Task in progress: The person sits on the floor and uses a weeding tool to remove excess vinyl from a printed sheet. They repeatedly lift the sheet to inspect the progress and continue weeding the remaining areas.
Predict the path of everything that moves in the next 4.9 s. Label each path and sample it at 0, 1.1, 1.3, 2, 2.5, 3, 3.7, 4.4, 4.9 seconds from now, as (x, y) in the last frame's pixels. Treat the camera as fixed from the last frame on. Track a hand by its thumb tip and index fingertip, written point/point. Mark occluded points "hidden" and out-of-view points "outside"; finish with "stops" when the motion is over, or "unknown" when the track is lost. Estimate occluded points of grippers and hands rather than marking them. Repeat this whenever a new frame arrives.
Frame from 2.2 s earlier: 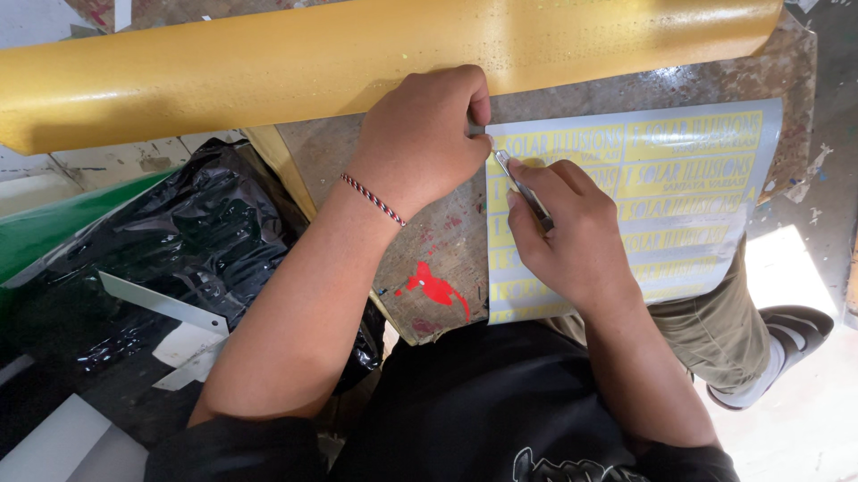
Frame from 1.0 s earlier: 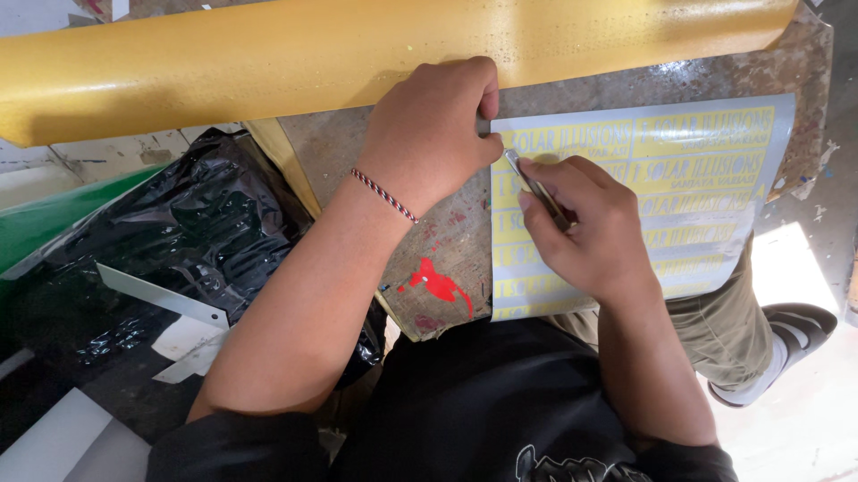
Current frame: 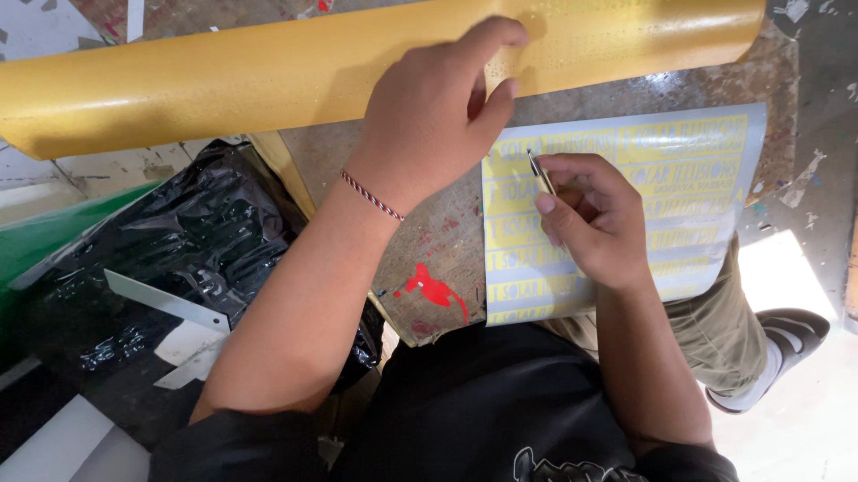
small metal craft knife: (544, 182) (589, 15) (590, 17) (596, 17) (589, 15) (597, 20) (623, 159) (531, 170) (521, 172)
left hand: (499, 99)/(506, 53) (518, 111)/(523, 26) (517, 112)/(524, 26) (518, 112)/(524, 27) (518, 111)/(522, 27) (517, 110)/(523, 28) (510, 127)/(505, 97) (450, 154)/(446, 151) (449, 151)/(442, 148)
right hand: (542, 202)/(544, 166) (573, 32)/outside (576, 33)/outside (574, 30)/outside (580, 44)/outside (584, 38)/outside (606, 168)/(589, 133) (521, 183)/(497, 155) (521, 180)/(497, 158)

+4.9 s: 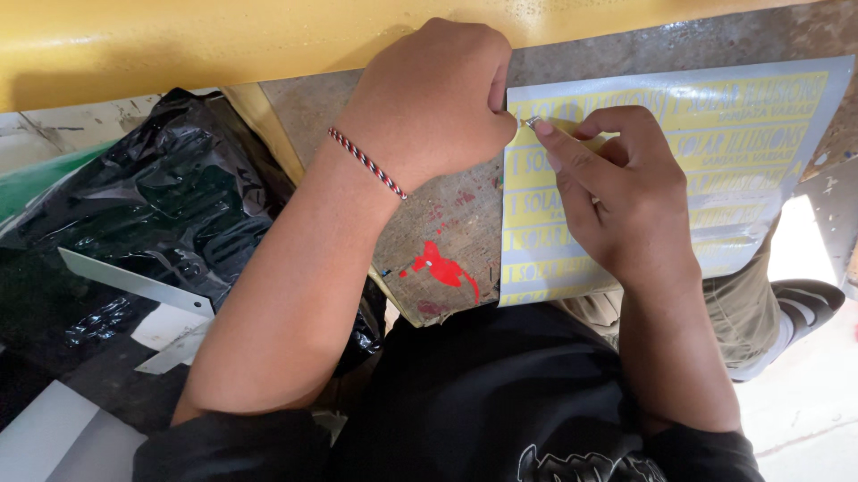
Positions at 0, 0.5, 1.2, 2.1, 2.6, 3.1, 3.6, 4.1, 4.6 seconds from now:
small metal craft knife: (568, 149) (564, 149) (562, 149) (623, 153) (646, 152) outside outside outside outside
left hand: (486, 122)/(478, 117) (489, 121)/(480, 113) (505, 113)/(480, 101) (516, 113)/(487, 99) (555, 98)/outside (550, 110)/(598, 1) (560, 94)/outside (560, 103)/outside (555, 104)/outside
right hand: (567, 157)/(544, 132) (565, 157)/(539, 124) (560, 154)/(537, 128) (599, 147)/(599, 126) (622, 159)/(624, 120) outside outside outside outside

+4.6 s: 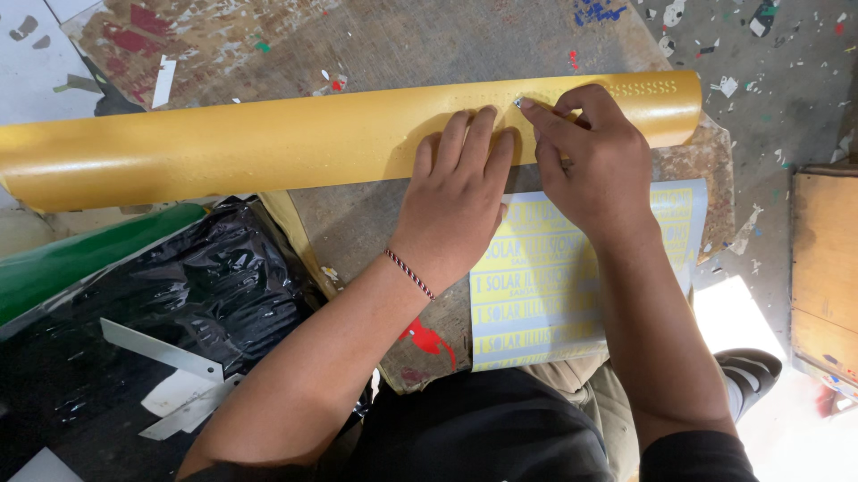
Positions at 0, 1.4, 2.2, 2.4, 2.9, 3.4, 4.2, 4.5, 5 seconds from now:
small metal craft knife: (556, 119) (553, 112) (579, 250) (546, 292) (522, 276) stops
left hand: (502, 201)/(506, 132) (497, 203)/(502, 132) (493, 201)/(516, 137) (494, 200)/(500, 176) (459, 238)/(443, 220) (454, 240)/(446, 221) (461, 244)/(443, 233) (463, 243)/(449, 230) (472, 242)/(463, 213)
right hand: (545, 131)/(525, 102) (546, 130)/(518, 100) (577, 248)/(550, 226) (544, 302)/(511, 283) (518, 286)/(495, 259) (509, 286)/(495, 265) (507, 274)/(496, 258) stops

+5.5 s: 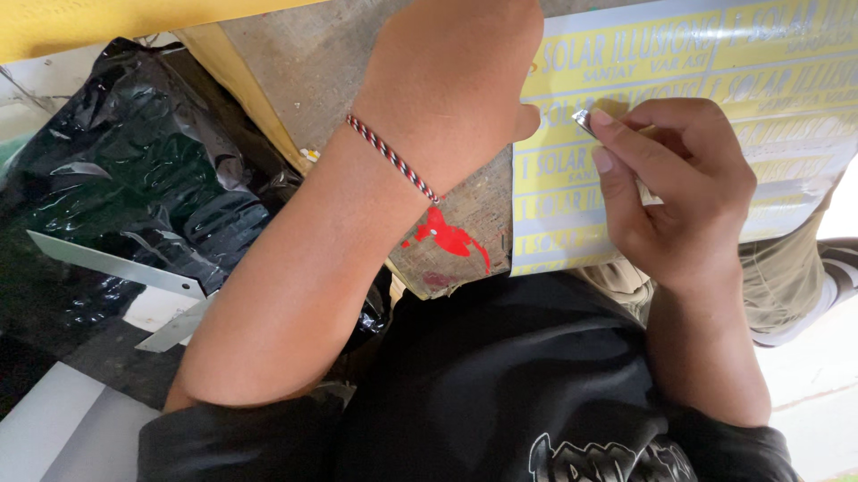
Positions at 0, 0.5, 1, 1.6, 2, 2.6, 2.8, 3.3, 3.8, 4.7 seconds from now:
small metal craft knife: (619, 146) (638, 149) (706, 95) outside outside outside outside outside outside (560, 160)
left hand: (524, 114)/(508, 63) (523, 119)/(506, 73) outside outside outside outside outside outside outside (489, 88)/(468, 60)
right hand: (607, 143)/(602, 122) (621, 147)/(622, 125) (683, 90)/(693, 46) outside outside outside outside outside outside (544, 162)/(542, 150)

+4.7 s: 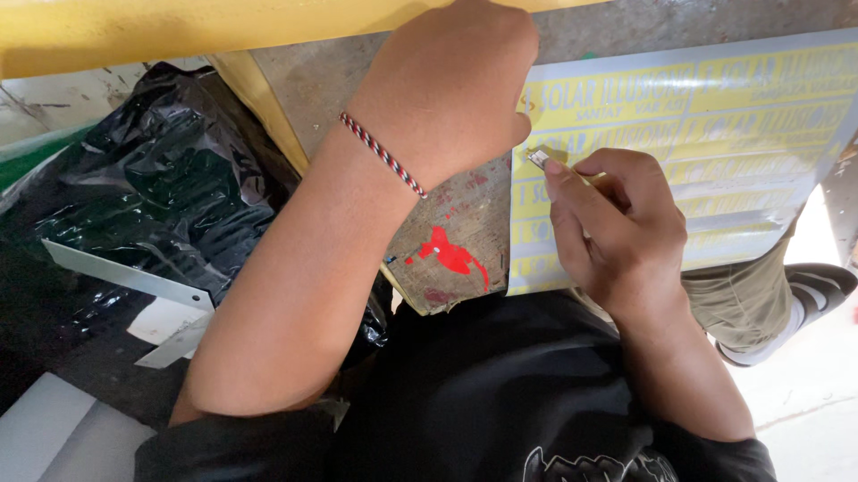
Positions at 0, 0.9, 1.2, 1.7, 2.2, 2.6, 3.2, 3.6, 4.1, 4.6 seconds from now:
small metal craft knife: (571, 181) (569, 170) (570, 168) (604, 169) (637, 159) (642, 157) (637, 156) (640, 154) (635, 155) (652, 175)
left hand: (508, 114)/(490, 89) (490, 123)/(486, 98) (482, 127)/(481, 104) (503, 130)/(497, 86) (501, 127)/(495, 98) (500, 137)/(478, 122) (499, 134)/(486, 106) (505, 131)/(493, 88) (512, 128)/(499, 81) (562, 58)/(515, 70)
right hand: (556, 182)/(555, 171) (550, 178)/(547, 162) (549, 177)/(546, 162) (588, 170)/(586, 156) (620, 154)/(632, 138) (627, 156)/(639, 138) (622, 161)/(634, 143) (625, 157)/(639, 139) (623, 161)/(636, 144) (636, 178)/(647, 156)

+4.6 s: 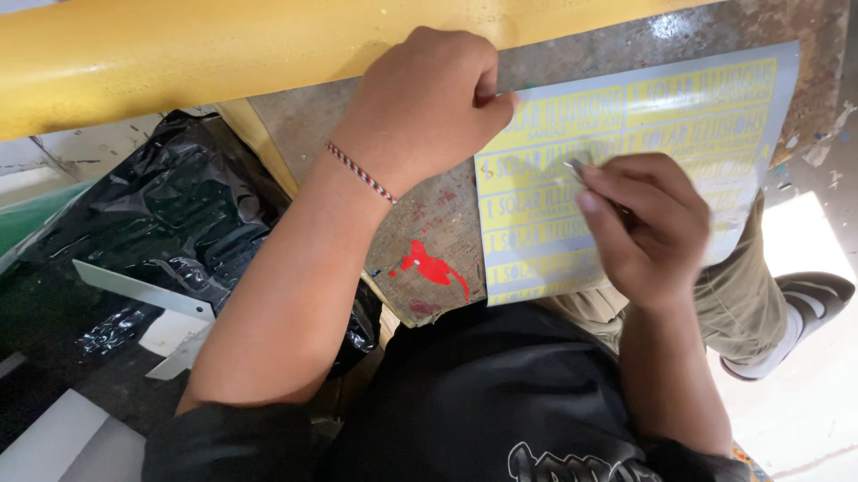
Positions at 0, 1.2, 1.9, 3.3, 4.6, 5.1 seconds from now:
small metal craft knife: (603, 191) (613, 338) (737, 274) outside outside outside
left hand: (509, 97)/(471, 108) (599, 97)/(569, 100) (487, 55)/outside (525, 76)/outside (522, 85)/outside (520, 86)/outside
right hand: (590, 194)/(596, 175) (583, 337)/(585, 334) (733, 295)/(712, 238) outside outside outside

